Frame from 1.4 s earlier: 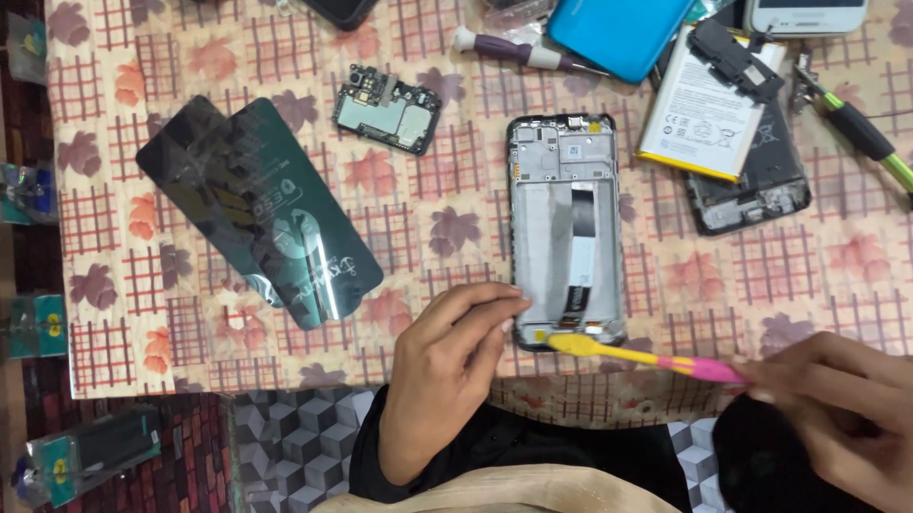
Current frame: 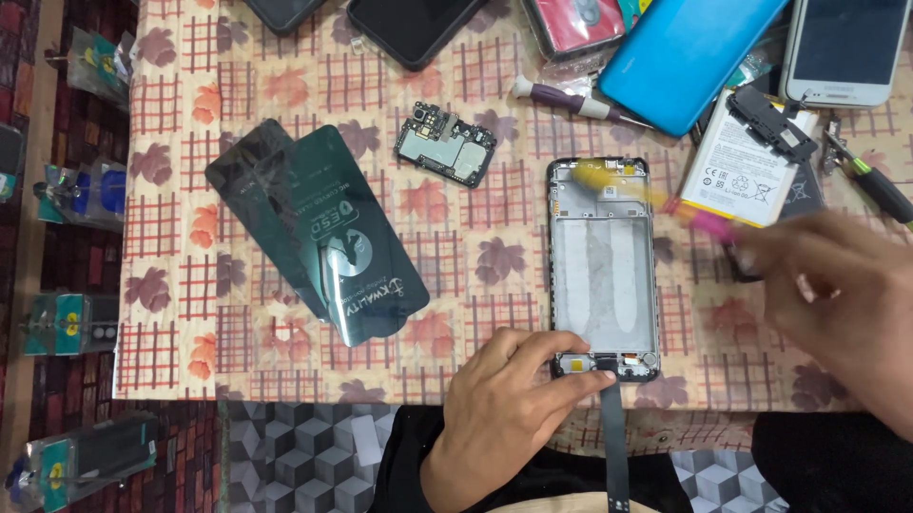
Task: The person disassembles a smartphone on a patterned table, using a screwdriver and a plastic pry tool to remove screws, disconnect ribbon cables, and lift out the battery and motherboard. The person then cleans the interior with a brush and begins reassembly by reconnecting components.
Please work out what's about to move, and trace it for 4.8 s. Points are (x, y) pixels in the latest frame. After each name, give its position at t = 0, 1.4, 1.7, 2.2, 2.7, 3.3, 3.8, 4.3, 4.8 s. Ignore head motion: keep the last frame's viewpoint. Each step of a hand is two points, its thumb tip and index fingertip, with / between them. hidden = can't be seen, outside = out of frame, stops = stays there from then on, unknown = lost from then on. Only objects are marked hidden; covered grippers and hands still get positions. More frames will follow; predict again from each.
yellow and pink toothbrush: (706, 222) (742, 291) (711, 370) (765, 397) (751, 432) (736, 414) outside outside outside
open phone frame with ribbon cable: (602, 269) (607, 271) (611, 267) (612, 265) (621, 268) (617, 265) (613, 267) stops
left hand: (588, 395)/(606, 378) (574, 384)/(609, 374) (582, 388)/(610, 377) (582, 382)/(613, 372) (602, 390)/(593, 315) (598, 393)/(579, 300) (587, 380)/(593, 327) (606, 387)/(593, 344) (606, 395)/(607, 359)
right hand: (757, 264)/(738, 242) (787, 360)/(773, 342) (816, 403)/(792, 399) (833, 434)/(809, 412) (825, 472)/(801, 438) (812, 461)/(788, 429) outside outside (765, 201)/outside

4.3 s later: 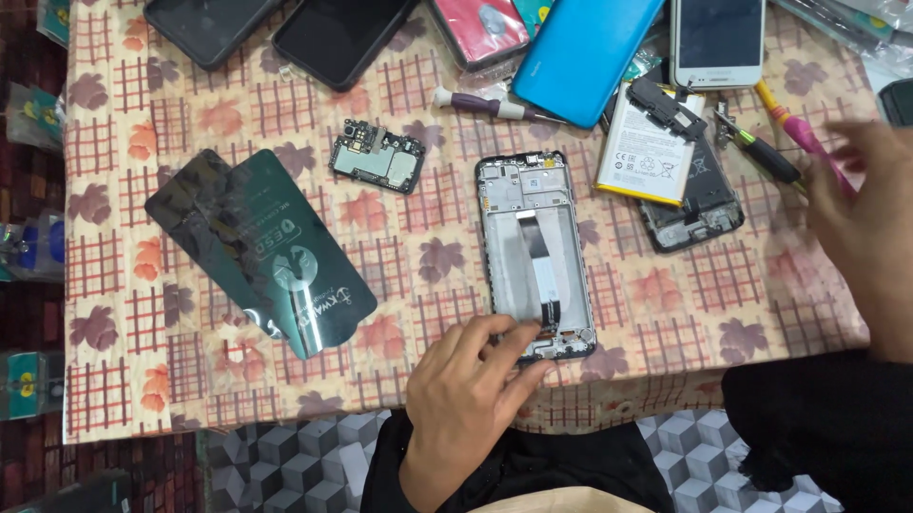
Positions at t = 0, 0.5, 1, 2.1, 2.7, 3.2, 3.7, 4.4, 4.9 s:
white battery with yellow edges: (651, 143) (650, 144) (684, 129) (548, 268) stops
phone motherboard: (378, 157) (378, 157) (378, 157) (378, 157) (378, 157) (378, 157) (378, 157) (389, 158) (470, 147)
black speaker module: (666, 110) (666, 110) (692, 98) (624, 150) (624, 150) (624, 150) (627, 142) stops
left hand: (548, 366)/(530, 328) (548, 374)/(544, 340) (545, 375)/(544, 338) (551, 375)/(546, 338) (544, 374)/(538, 334) (546, 374)/(531, 328) (543, 363)/(532, 312) (366, 191)/(383, 115) (476, 190)/(452, 111)
right hand: (816, 160)/(838, 129) (667, 183)/(765, 33) (715, 140)/(790, 22) (579, 278)/(564, 198) (568, 292)/(556, 175) (626, 172)/(624, 146) (634, 151)/(641, 100) (571, 203)/(558, 161) (564, 220)/(556, 195)

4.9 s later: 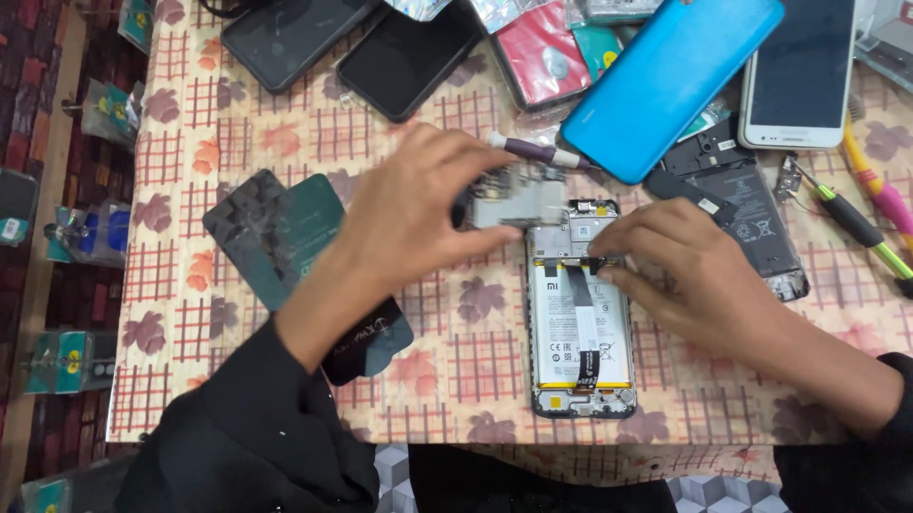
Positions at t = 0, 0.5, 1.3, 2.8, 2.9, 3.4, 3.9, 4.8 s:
phone motherboard: (516, 198) (572, 229) (576, 233) (577, 234) (574, 234) (574, 234) (574, 233) (569, 238)
left hand: (518, 242)/(502, 160) (566, 263)/(564, 199) (562, 257)/(562, 210) (552, 261)/(563, 216) (552, 261)/(563, 215) (552, 260)/(560, 215) (554, 261)/(562, 214) (557, 266)/(556, 217)
right hand: (607, 280)/(601, 253) (614, 280)/(613, 255) (620, 292)/(610, 263) (603, 290)/(593, 278) (603, 288)/(590, 276) (597, 287)/(588, 273) (610, 291)/(590, 269) (633, 258)/(609, 242)

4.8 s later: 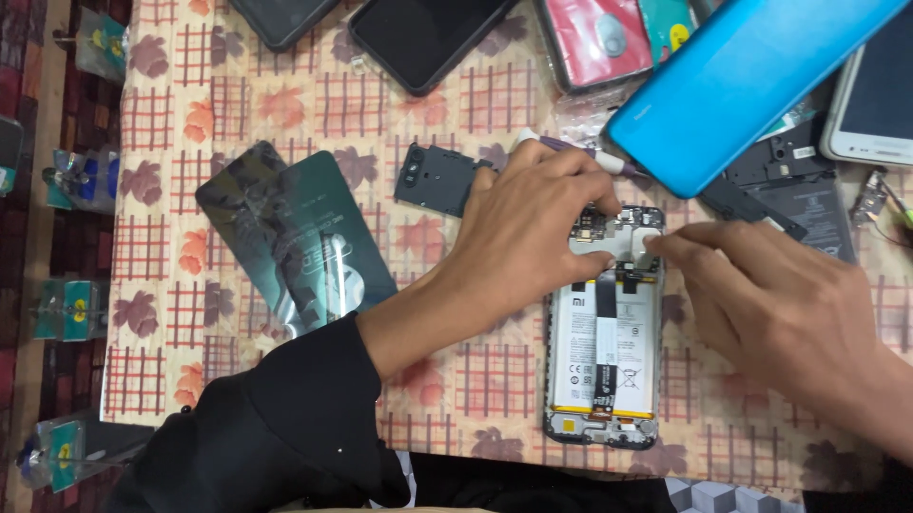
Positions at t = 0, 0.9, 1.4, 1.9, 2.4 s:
left hand: (600, 270)/(604, 214) (609, 261)/(602, 206) (614, 255)/(619, 185) (593, 264)/(606, 209) (598, 266)/(608, 208)
right hand: (690, 269)/(663, 248) (669, 239)/(667, 220) (678, 239)/(679, 219) (661, 266)/(655, 248) (672, 260)/(659, 242)

